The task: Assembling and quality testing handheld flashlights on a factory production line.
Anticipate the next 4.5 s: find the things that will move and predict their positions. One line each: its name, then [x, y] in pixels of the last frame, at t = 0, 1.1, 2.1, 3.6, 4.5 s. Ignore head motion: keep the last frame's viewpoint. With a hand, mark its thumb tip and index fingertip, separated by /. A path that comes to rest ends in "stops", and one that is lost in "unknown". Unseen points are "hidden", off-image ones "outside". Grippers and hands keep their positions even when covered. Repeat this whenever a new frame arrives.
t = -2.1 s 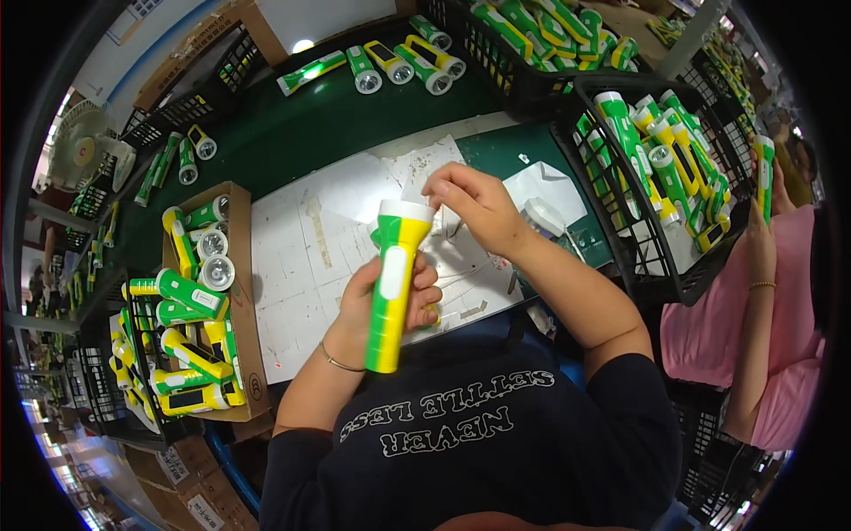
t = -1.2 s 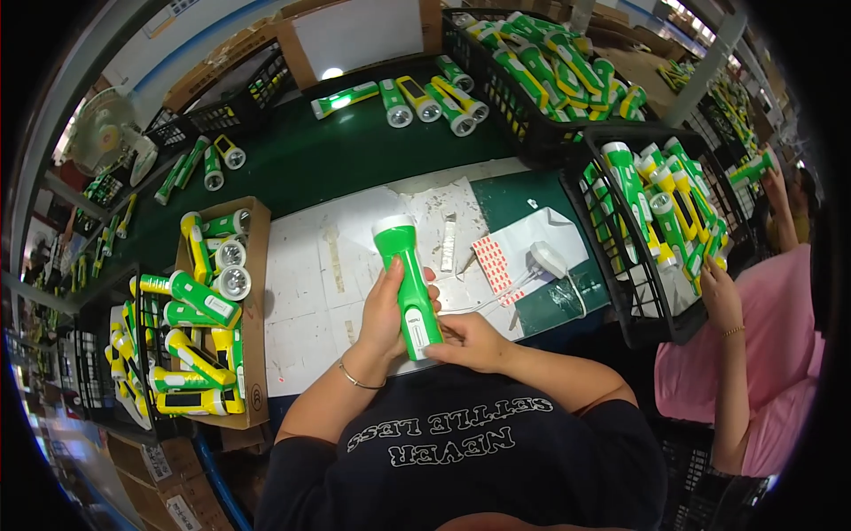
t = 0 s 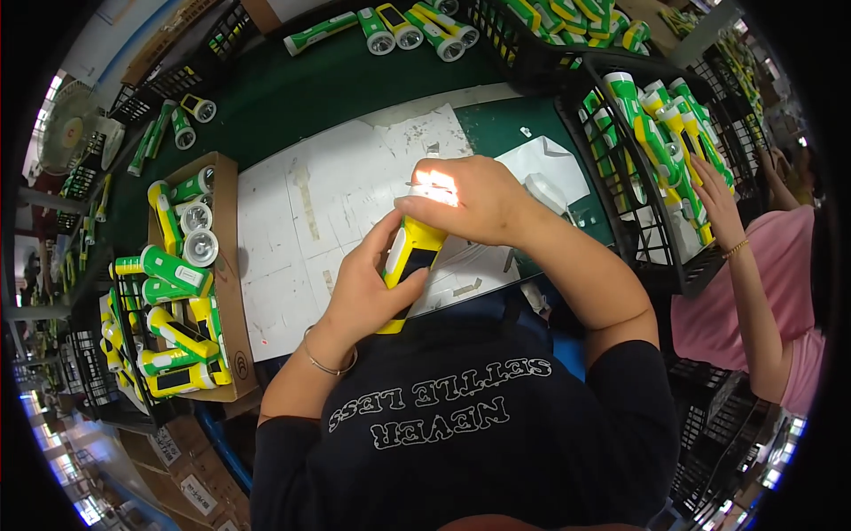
green and yellow flashlight: [411, 259] [408, 282] [405, 280] [401, 246] [394, 264]
left hand: [424, 277]/[408, 215] [404, 309]/[427, 292] [422, 311]/[431, 283] [417, 285]/[413, 248] [418, 308]/[418, 273]
right hand: [413, 206]/[428, 193] [407, 207]/[414, 218] [389, 210]/[418, 218] [392, 263]/[388, 211] [398, 257]/[363, 239]

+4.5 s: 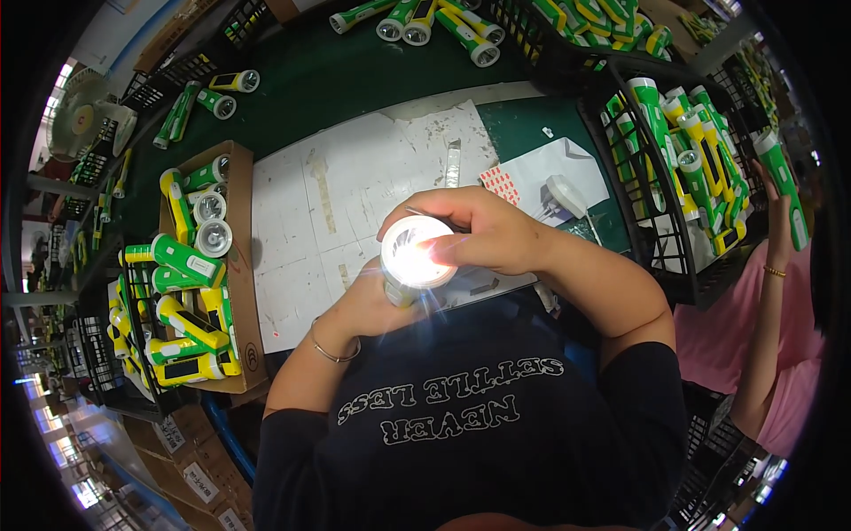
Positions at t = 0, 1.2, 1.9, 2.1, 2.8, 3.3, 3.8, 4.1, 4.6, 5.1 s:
green and yellow flashlight: [414, 263] [417, 275] [419, 291] [417, 282] [413, 282] [401, 249] [387, 234] [389, 235] [394, 236] [412, 235]
white multi-head charging cable: hidden [493, 248] hidden hidden [498, 249] [474, 230] [461, 235] [458, 240] [482, 250] [456, 262]
left hand: [435, 307]/[436, 272] [408, 248]/[453, 261] [398, 305]/[446, 296] [434, 287]/[446, 274] [414, 293]/[446, 278] [377, 221]/[413, 222] [367, 202]/[398, 210] [367, 204]/[400, 210] [372, 205]/[406, 210] [412, 266]/[406, 225]
right hand: [421, 257]/[384, 236] [406, 188]/[427, 211] [420, 224]/[407, 218] [411, 210]/[426, 215] [405, 177]/[438, 231] [476, 170]/[453, 188] [474, 199]/[454, 218] [466, 206]/[449, 226] [427, 255]/[431, 276] [461, 253]/[440, 183]

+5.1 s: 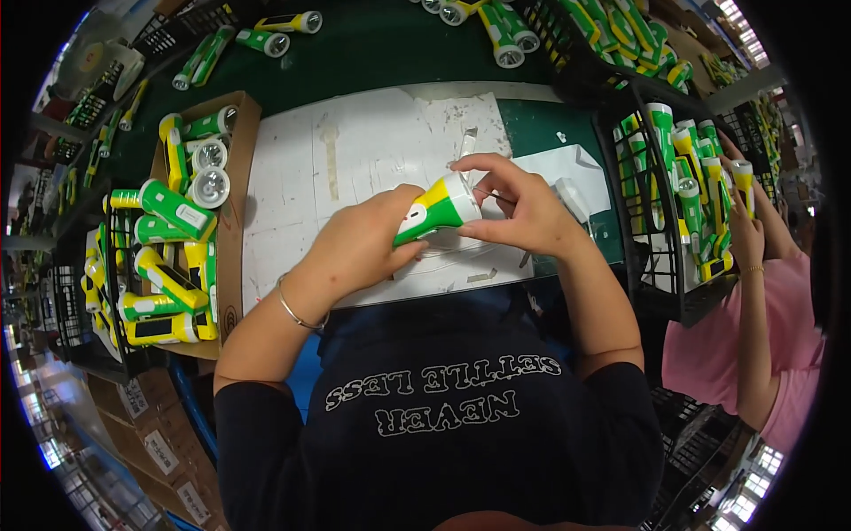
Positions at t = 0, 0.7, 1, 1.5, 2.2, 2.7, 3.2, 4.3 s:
green and yellow flashlight: [423, 216] [344, 213] [360, 220] [393, 216] [356, 193] [415, 210] [678, 120] [661, 152]
white multi-head charging cable: [472, 247] [446, 258] [441, 258] [459, 237] [461, 252] [498, 240] stops
left hand: [418, 249]/[418, 205] [363, 248]/[354, 200] [378, 240]/[357, 198] [407, 241]/[386, 195] [377, 213]/[347, 168] [404, 197]/[398, 170] [385, 204]/[375, 157] [500, 88]/[507, 59]
right hand: [470, 242]/[459, 170] [423, 245]/[422, 208] [406, 262]/[408, 240] [421, 224]/[429, 225] [428, 250]/[440, 238] [415, 276]/[398, 243] [648, 153]/[660, 155] [637, 161]/[647, 155]

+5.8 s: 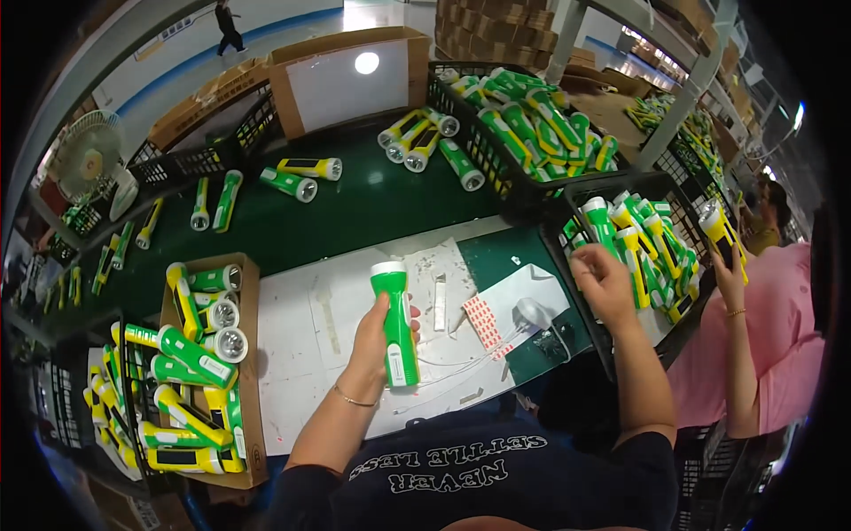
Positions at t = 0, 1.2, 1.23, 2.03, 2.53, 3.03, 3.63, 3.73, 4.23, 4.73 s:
green and yellow flashlight: [396, 324] [371, 310] [368, 308] [395, 332] [385, 335] [378, 336] stops
white utility knife: [439, 301] [439, 301] [439, 301] [439, 301] [430, 295] [435, 296] [417, 349] stops
white multi-head charging cable: [465, 360] [439, 369] [441, 368] [453, 349] [432, 375] stops
left hand: [382, 293]/[407, 300] [338, 288]/[380, 291] [335, 287]/[379, 290] [389, 302]/[409, 299] [373, 308]/[388, 299] [382, 327]/[377, 301] [376, 336]/[375, 302] [382, 344]/[375, 303] [406, 360]/[382, 303] [408, 355]/[382, 301]
right hand: [571, 266]/[574, 258] [421, 412]/[429, 406] [420, 414]/[429, 407] [436, 293]/[450, 301] [430, 314]/[446, 304] [440, 315]/[437, 305] [424, 354]/[420, 352] [423, 355]/[419, 353] [419, 353]/[417, 363] [421, 349]/[418, 360]

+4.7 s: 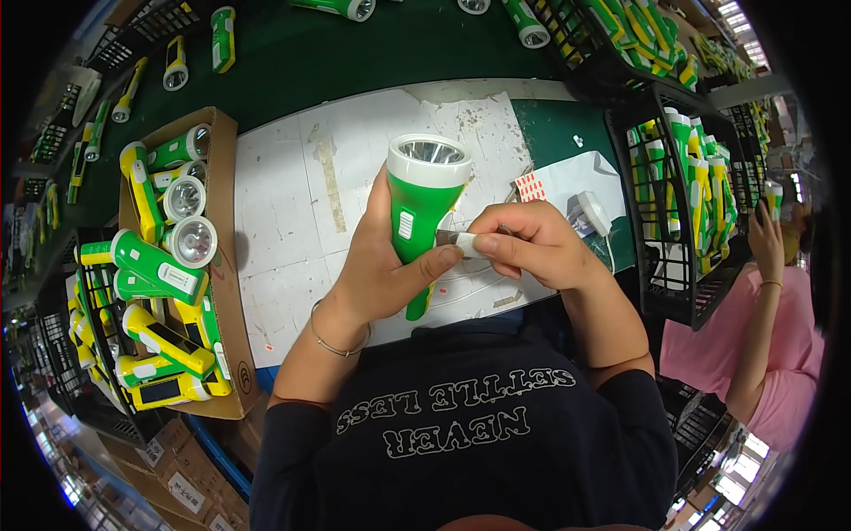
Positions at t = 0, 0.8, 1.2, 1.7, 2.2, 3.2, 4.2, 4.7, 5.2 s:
green and yellow flashlight: [422, 222] [452, 217] [434, 246] [394, 207] [436, 207] [534, 165] [695, 171] [688, 158] [693, 166]
green and yellow flashlight: [223, 38] [223, 38] [223, 38] [223, 38] [223, 38] [223, 38] [265, 11] [254, 21] [330, 18]
white utility knife: [467, 243] hidden hidden [533, 197] stops
white multi-head charging cable: [472, 281] [472, 281] [472, 281] [491, 247] [506, 253] [529, 285] stops
left hand: [465, 256]/[424, 165] [423, 239]/[432, 199] [382, 280]/[380, 239] [405, 265]/[369, 209] [430, 260]/[408, 199] [505, 232]/[518, 180] [271, 46]/[253, 33] [270, 54]/[265, 30] [287, 51]/[289, 41]
right hand: [478, 244]/[470, 258] [512, 246]/[505, 167] [507, 263]/[499, 178] [451, 221]/[450, 211] [473, 218]/[474, 224] [516, 265]/[534, 220] [691, 194]/[701, 193] [673, 183]/[684, 169] [674, 187]/[678, 161]

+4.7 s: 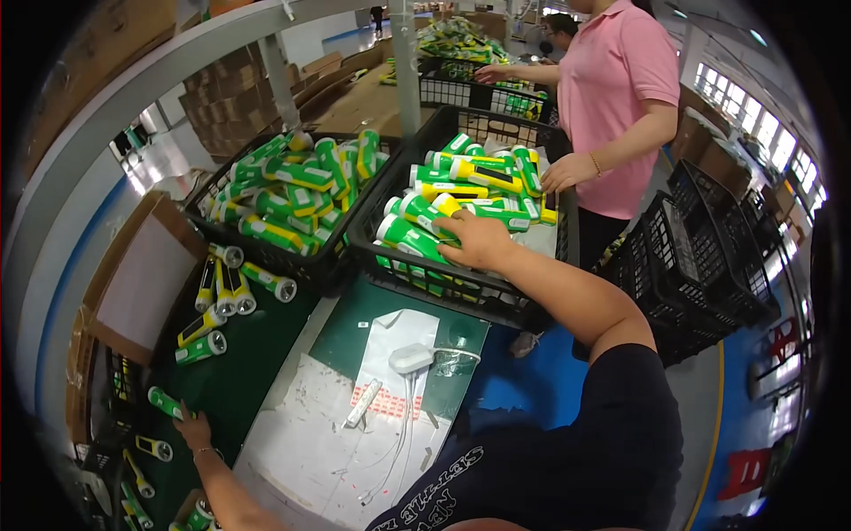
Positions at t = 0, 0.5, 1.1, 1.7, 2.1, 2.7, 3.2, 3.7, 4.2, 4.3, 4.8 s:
green and yellow flashlight: [168, 405] [199, 385] [305, 457] [312, 463] [309, 459] [303, 461] [310, 476] [327, 480] [330, 488] [323, 487] [313, 482]
white multi-head charging cable: [398, 451] [398, 451] [398, 451] [373, 446] [361, 455] [382, 455] [374, 455] [376, 472] [377, 474] [374, 475] [377, 463]
left hand: [196, 415]/[179, 401] [201, 416]/[196, 408] [270, 458]/[290, 442] [284, 451]/[308, 443] [286, 446]/[301, 435] [271, 457]/[290, 438] [294, 460]/[303, 449] [339, 500]/[315, 483] [345, 506]/[322, 492] [334, 515]/[311, 500] [344, 502]/[312, 486]
right hand: [441, 248]/[438, 224] [448, 244]/[430, 225] [437, 246]/[436, 223] [357, 448]/[347, 435] [344, 454]/[351, 446] [397, 497]/[396, 485] [330, 445]/[354, 430] [363, 465]/[319, 439] [369, 469]/[318, 444] [365, 466]/[317, 439] [348, 464]/[317, 439]

